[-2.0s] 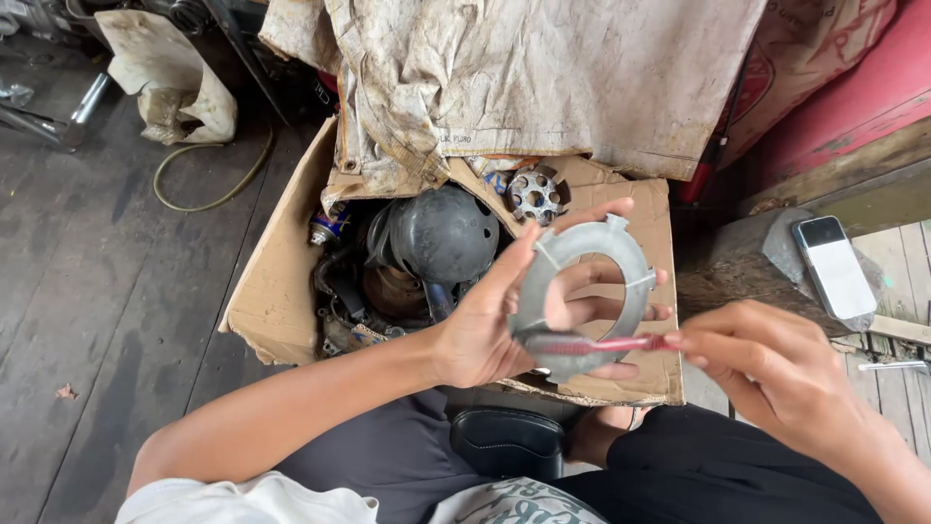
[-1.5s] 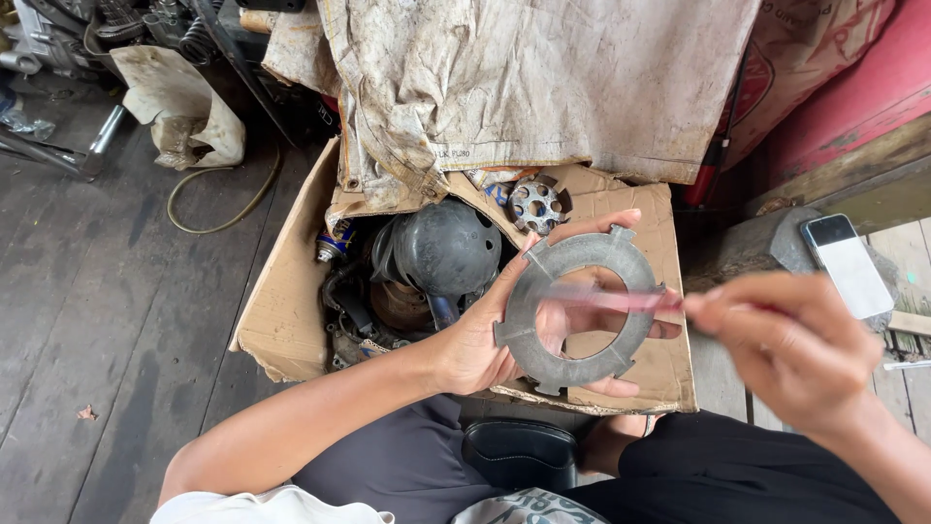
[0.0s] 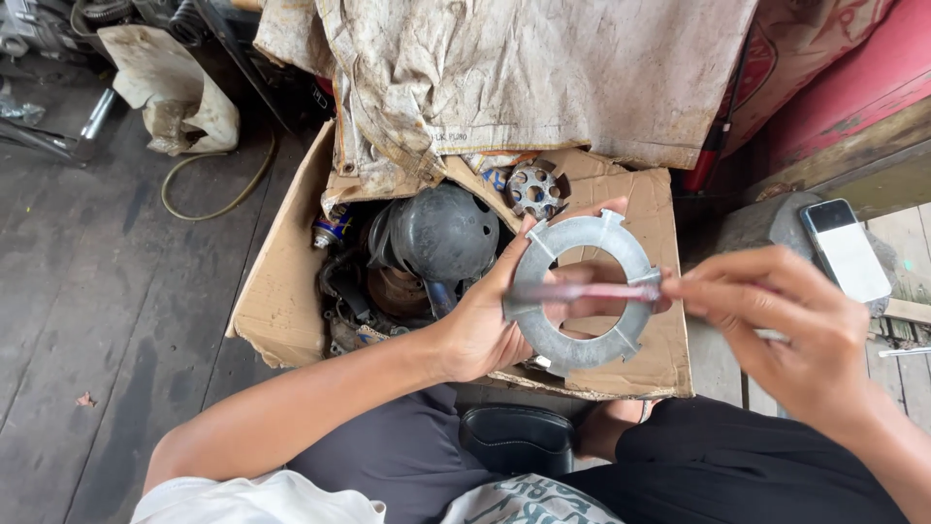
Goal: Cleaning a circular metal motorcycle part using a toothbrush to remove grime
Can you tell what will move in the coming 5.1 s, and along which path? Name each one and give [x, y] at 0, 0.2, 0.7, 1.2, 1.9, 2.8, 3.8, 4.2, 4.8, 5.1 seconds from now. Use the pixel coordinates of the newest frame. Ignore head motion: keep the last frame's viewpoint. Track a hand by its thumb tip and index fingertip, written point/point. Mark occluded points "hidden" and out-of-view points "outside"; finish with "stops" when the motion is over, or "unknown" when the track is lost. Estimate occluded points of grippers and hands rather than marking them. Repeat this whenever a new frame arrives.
gray metal clutch ring with tabs: [585, 293] [578, 293] [581, 301] [582, 308] [571, 318] [567, 316] [564, 311] [562, 312] [570, 304] [562, 304]
red toothbrush: [644, 293] [660, 274] [639, 309] [695, 257] [684, 260] [631, 301] [670, 260] [671, 260] [633, 298] [621, 303]
left hand: [537, 219]/[618, 205] [528, 221]/[621, 202] [573, 266]/[628, 219] [555, 237]/[636, 231] [551, 238]/[631, 249] [546, 242]/[624, 247] [541, 241]/[616, 241] [543, 241]/[618, 241] [513, 357]/[610, 231] [546, 244]/[609, 236]
right hand: [711, 286]/[676, 285] [707, 285]/[687, 272] [695, 311]/[661, 305] [736, 263]/[721, 249] [731, 264]/[716, 253] [683, 302]/[658, 297] [708, 267]/[695, 253] [703, 275]/[689, 259] [692, 296]/[665, 292] [678, 303]/[653, 294]

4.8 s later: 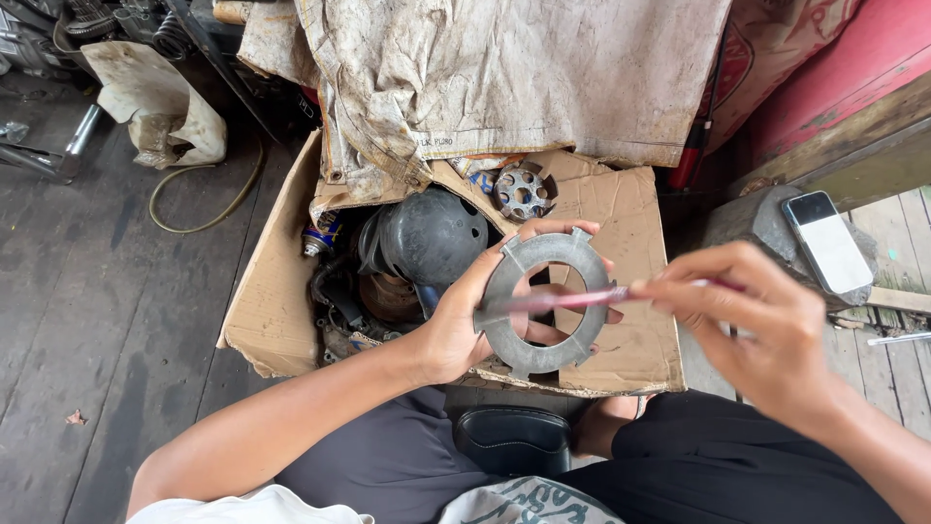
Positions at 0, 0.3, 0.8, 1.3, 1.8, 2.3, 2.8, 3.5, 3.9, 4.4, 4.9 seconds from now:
red toothbrush: [614, 295] [603, 301] [629, 280] [647, 260] [610, 296] [607, 302] [643, 262] [626, 286] [634, 277] [643, 268] [603, 303]
left hand: [489, 355]/[586, 230] [525, 245]/[587, 236] [515, 245]/[591, 239] [508, 245]/[594, 240] [526, 245]/[596, 245] [529, 244]/[597, 250] [517, 241]/[590, 241] [516, 246]/[589, 250] [510, 244]/[590, 243] [516, 246]/[585, 245] [510, 241]/[584, 243]
right hand: [671, 291]/[645, 288] [657, 299]/[632, 292] [675, 282]/[652, 271] [682, 266]/[672, 251] [656, 300]/[642, 283] [651, 302]/[633, 286] [678, 268]/[668, 251] [669, 291]/[652, 275] [669, 285]/[655, 267] [678, 274]/[668, 261] [650, 306]/[630, 291]

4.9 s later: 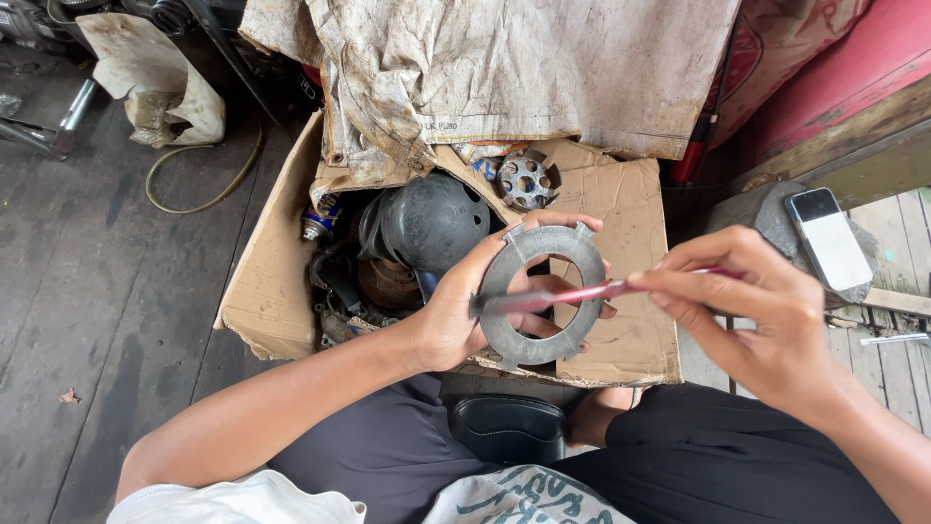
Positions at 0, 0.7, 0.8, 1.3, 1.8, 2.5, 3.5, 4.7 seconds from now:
red toothbrush: [611, 288] [632, 265] [604, 299] [607, 296] [643, 257] [629, 281] [611, 296] [615, 307]
left hand: [521, 222]/[595, 226] [490, 204]/[587, 232] [478, 197]/[588, 225] [470, 198]/[614, 250] [516, 212]/[611, 251] [523, 222]/[607, 243] stops
right hand: [659, 292]/[639, 277] [675, 270]/[659, 251] [649, 305]/[628, 289] [650, 301]/[637, 285] [685, 262]/[675, 249] [674, 285]/[660, 267] [660, 298]/[641, 282] [656, 307]/[637, 292]

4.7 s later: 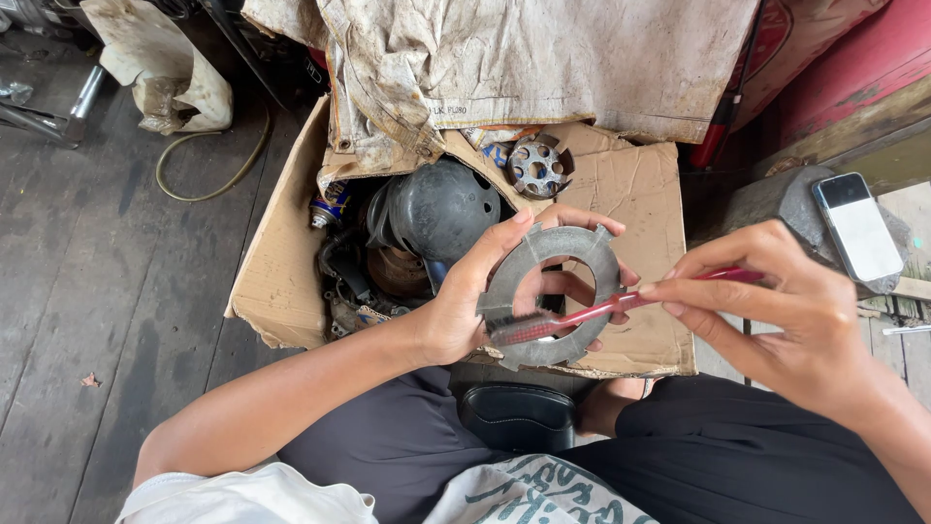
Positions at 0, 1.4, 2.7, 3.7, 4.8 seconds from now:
red toothbrush: [630, 301] [645, 269] [625, 294] [654, 257] [654, 265]
right hand: [674, 302]/[654, 286] [689, 277]/[674, 250] [673, 304]/[651, 278] [694, 265]/[679, 242] [690, 269]/[671, 245]

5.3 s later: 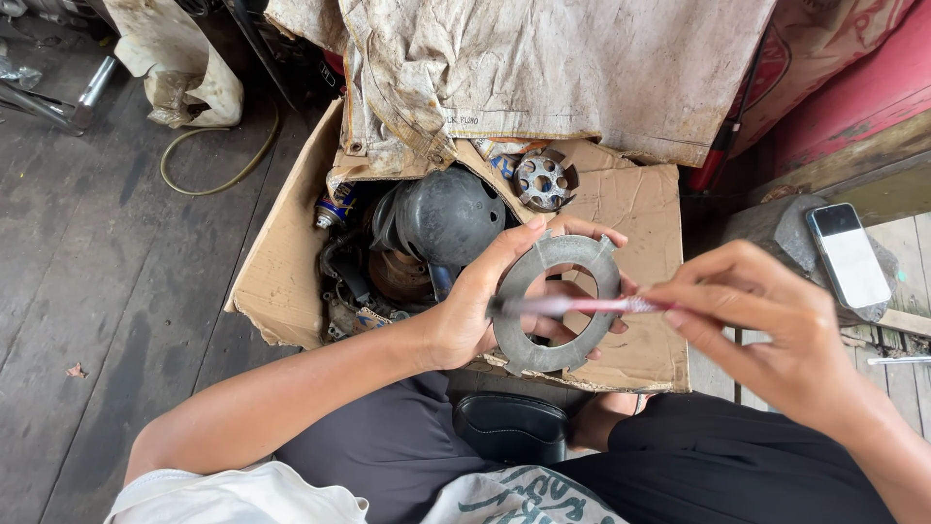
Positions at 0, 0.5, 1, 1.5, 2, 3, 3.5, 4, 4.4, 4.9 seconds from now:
red toothbrush: [634, 304] [636, 307] [667, 268] [646, 298] [633, 316] [649, 295] [636, 316] [670, 275] [670, 272] [640, 310]
right hand: [671, 314]/[650, 288] [682, 317]/[652, 294] [714, 283]/[694, 253] [694, 310]/[669, 278] [687, 324]/[652, 298] [696, 306]/[668, 277] [686, 324]/[657, 298] [715, 281]/[696, 255] [712, 280]/[694, 252] [688, 319]/[663, 291]

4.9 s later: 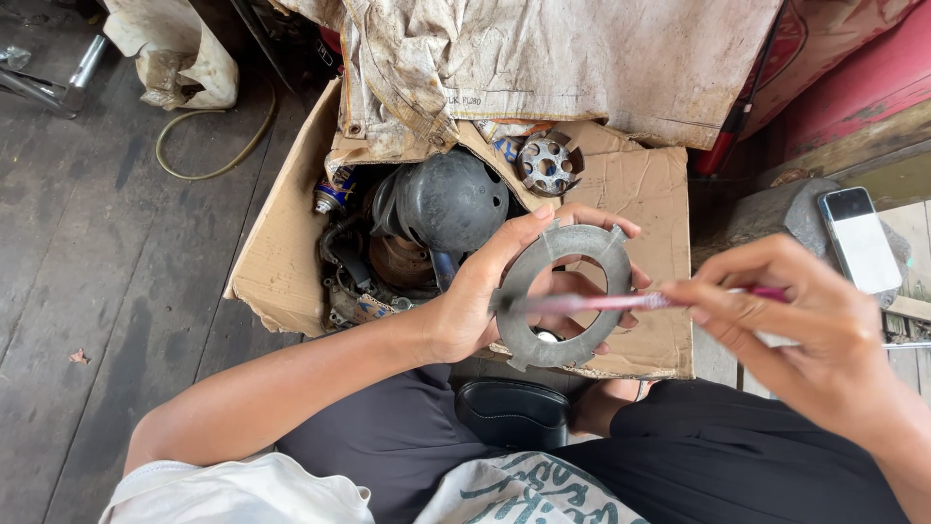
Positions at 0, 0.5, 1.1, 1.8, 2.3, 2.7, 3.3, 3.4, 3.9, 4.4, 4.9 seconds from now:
red toothbrush: [650, 300] [654, 297] [666, 293] [679, 268] [643, 309] [653, 299] [673, 278] [633, 313] [659, 282] [667, 275] [634, 309]
right hand: [701, 310]/[675, 281] [702, 307]/[681, 276] [714, 305]/[692, 271] [721, 278]/[703, 249] [697, 315]/[664, 289] [704, 304]/[678, 277] [717, 293]/[695, 259] [684, 323]/[649, 297] [702, 294]/[685, 258] [710, 290]/[688, 256] [682, 317]/[652, 293]

